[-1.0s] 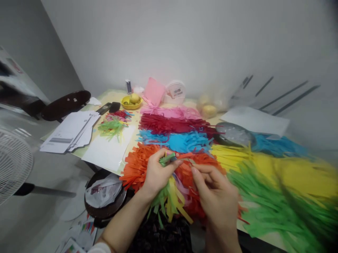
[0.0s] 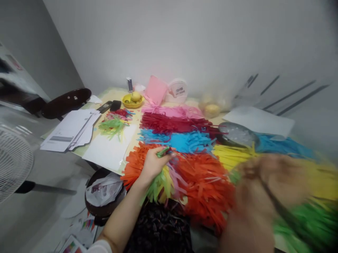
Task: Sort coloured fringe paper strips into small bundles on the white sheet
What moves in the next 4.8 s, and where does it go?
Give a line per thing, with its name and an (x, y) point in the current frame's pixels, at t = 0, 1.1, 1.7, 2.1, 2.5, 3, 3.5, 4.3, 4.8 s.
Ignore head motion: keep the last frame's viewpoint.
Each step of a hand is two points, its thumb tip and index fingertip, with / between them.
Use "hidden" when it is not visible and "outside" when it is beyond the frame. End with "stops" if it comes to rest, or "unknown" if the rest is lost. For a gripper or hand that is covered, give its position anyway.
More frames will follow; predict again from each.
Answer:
green, yellow and pink fringe strip bundle: (166, 179) (167, 183) (167, 181) (159, 173) (162, 181) (162, 182) (163, 184) (164, 178) (166, 180)
left hand: (178, 155)/(176, 152) (175, 155)/(175, 152) (180, 153)/(180, 150) (172, 146)/(163, 143) (180, 158)/(174, 154) (175, 152)/(173, 150) (187, 164)/(183, 164) (177, 151)/(176, 154) (175, 152)/(177, 150)

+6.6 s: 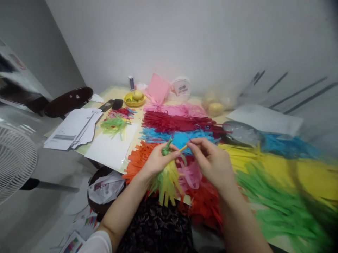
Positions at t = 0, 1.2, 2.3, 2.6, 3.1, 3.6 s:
left hand: (184, 153)/(178, 152) (186, 158)/(183, 158) (172, 145)/(171, 144) (173, 147)/(172, 144) (175, 147)/(173, 144) (177, 147)/(175, 144)
right hand: (189, 145)/(187, 145) (203, 145)/(206, 148) (187, 147)/(185, 143) (181, 153)/(177, 150) (183, 153)/(179, 151) (184, 153)/(180, 152)

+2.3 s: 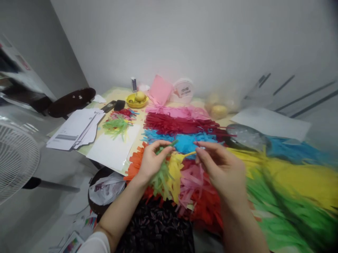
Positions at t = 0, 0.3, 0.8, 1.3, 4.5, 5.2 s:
green, yellow and pink fringe strip bundle: (170, 177) (167, 179) (169, 179) (170, 180) (153, 150) (153, 150)
multicoloured fringe strip bundle with blue strips: (118, 122) (118, 122) (118, 122) (118, 122) (127, 109) hidden
left hand: (175, 148)/(174, 147) (176, 150)/(175, 147) (178, 150)/(176, 147) (180, 150)/(178, 147) (139, 100)/(137, 99) (197, 142)/(197, 139)
right hand: (191, 150)/(189, 146) (184, 156)/(180, 153) (187, 156)/(182, 154) (187, 156)/(183, 155) (197, 128)/(198, 129) (201, 132)/(203, 134)

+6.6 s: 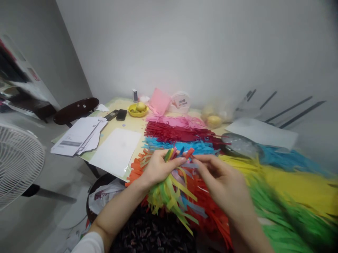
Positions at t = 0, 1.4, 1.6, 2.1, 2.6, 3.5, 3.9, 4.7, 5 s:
multicoloured fringe strip bundle with blue strips: (170, 188) (162, 182) (164, 183) (165, 186) (166, 199) (169, 200) (171, 201) (172, 202) (169, 203)
left hand: (187, 158)/(180, 161) (177, 153)/(175, 150) (178, 154)/(176, 151) (186, 165)/(185, 163) (185, 183)/(180, 167) (178, 169)/(176, 168) (180, 170)/(177, 169) (180, 171)/(178, 169) (183, 175)/(181, 174)
right hand: (194, 161)/(190, 158) (187, 157)/(185, 159) (188, 157)/(187, 160) (205, 154)/(205, 154) (176, 173)/(174, 173) (187, 178)/(184, 178) (190, 178)/(186, 178) (190, 179)/(186, 179) (188, 179)/(186, 171)

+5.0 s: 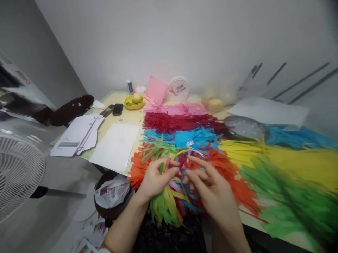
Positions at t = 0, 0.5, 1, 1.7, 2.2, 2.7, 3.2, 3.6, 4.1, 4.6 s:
multicoloured fringe strip bundle with blue strips: (169, 197) (169, 198) (167, 196) (168, 191) (170, 192) (168, 184) (165, 182) stops
left hand: (181, 168)/(180, 166) (186, 173)/(189, 174) (182, 167)/(187, 165) (172, 156)/(173, 152) (181, 164)/(183, 165) (172, 154)/(178, 155) (170, 154)/(169, 152) (169, 153)/(169, 150) (175, 159)/(169, 156) (177, 154)/(179, 149)
right hand: (187, 170)/(185, 162) (191, 167)/(189, 166) (178, 159)/(175, 156) (183, 162)/(184, 165) (182, 162)/(182, 161) (208, 150)/(208, 147) (180, 153)/(178, 151) (176, 159)/(175, 160) (174, 160)/(174, 152) (195, 145)/(195, 142)

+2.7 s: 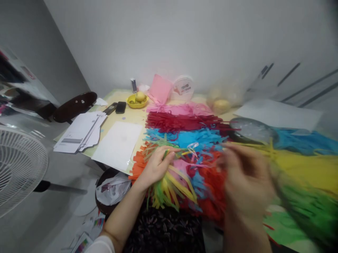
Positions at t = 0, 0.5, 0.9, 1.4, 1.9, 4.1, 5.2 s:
multicoloured fringe strip bundle with blue strips: (171, 184) (169, 183) (167, 183) (166, 183) (167, 183) (162, 178) (163, 177)
white string: (193, 149) (192, 148) (192, 147) (193, 147) (189, 146) (240, 144) (165, 134)
left hand: (176, 154)/(182, 155) (175, 154)/(173, 152) (174, 154)/(173, 150) (180, 159)/(173, 156) (181, 154)/(183, 149) (166, 146)/(167, 147) (153, 91)/(156, 101)
right hand: (215, 151)/(215, 148) (184, 153)/(183, 151) (180, 160)/(178, 161) (179, 160)/(178, 152) (201, 145)/(201, 143) unknown

